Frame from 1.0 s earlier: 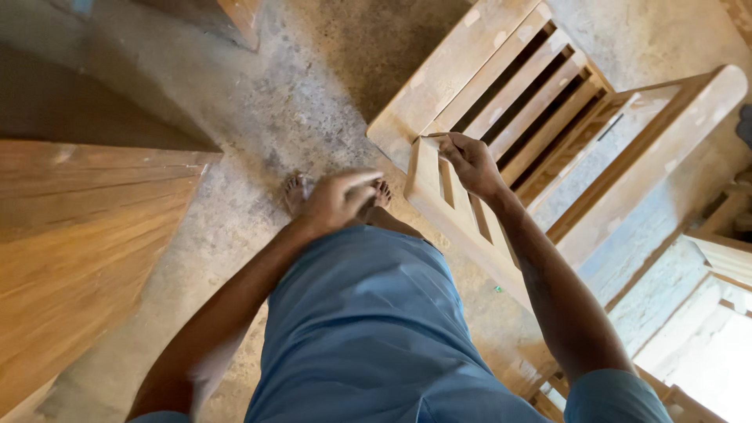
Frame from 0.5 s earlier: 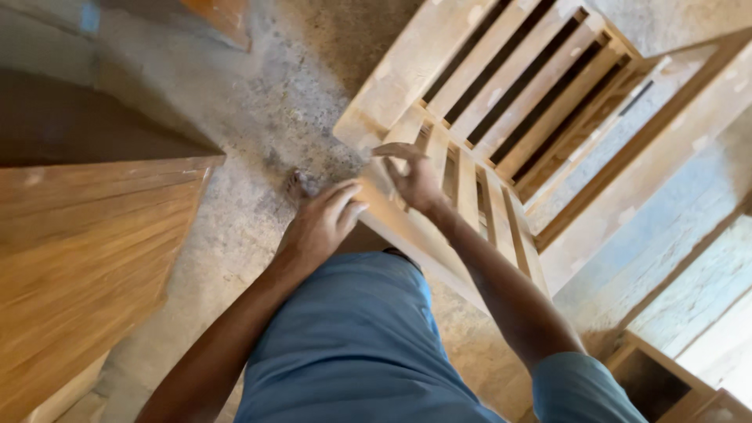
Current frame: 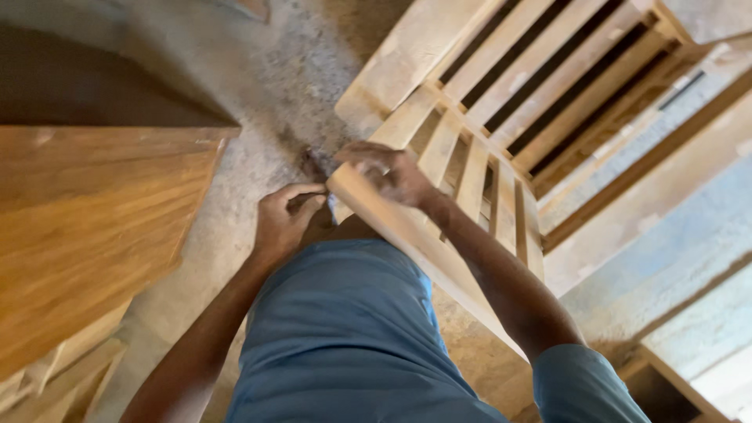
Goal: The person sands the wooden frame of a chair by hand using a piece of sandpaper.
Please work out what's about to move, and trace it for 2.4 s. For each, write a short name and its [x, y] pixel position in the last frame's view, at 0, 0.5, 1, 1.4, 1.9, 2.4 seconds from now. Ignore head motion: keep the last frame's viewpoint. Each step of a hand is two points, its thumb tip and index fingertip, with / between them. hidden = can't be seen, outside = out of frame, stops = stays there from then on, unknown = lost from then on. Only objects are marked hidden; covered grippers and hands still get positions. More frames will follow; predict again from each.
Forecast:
small piece of sandpaper: [350, 161] [345, 168] [348, 161] [362, 144] [350, 163] [370, 152]
left hand: [322, 198]/[321, 187] [313, 208]/[315, 197] [313, 209]/[315, 199] [310, 199]/[315, 187] [312, 195]/[323, 179] [290, 187]/[302, 174]
right hand: [353, 178]/[335, 161] [374, 169]/[345, 163] [378, 173]/[343, 166] [377, 155]/[349, 151] [377, 168]/[347, 155] [381, 169]/[358, 160]

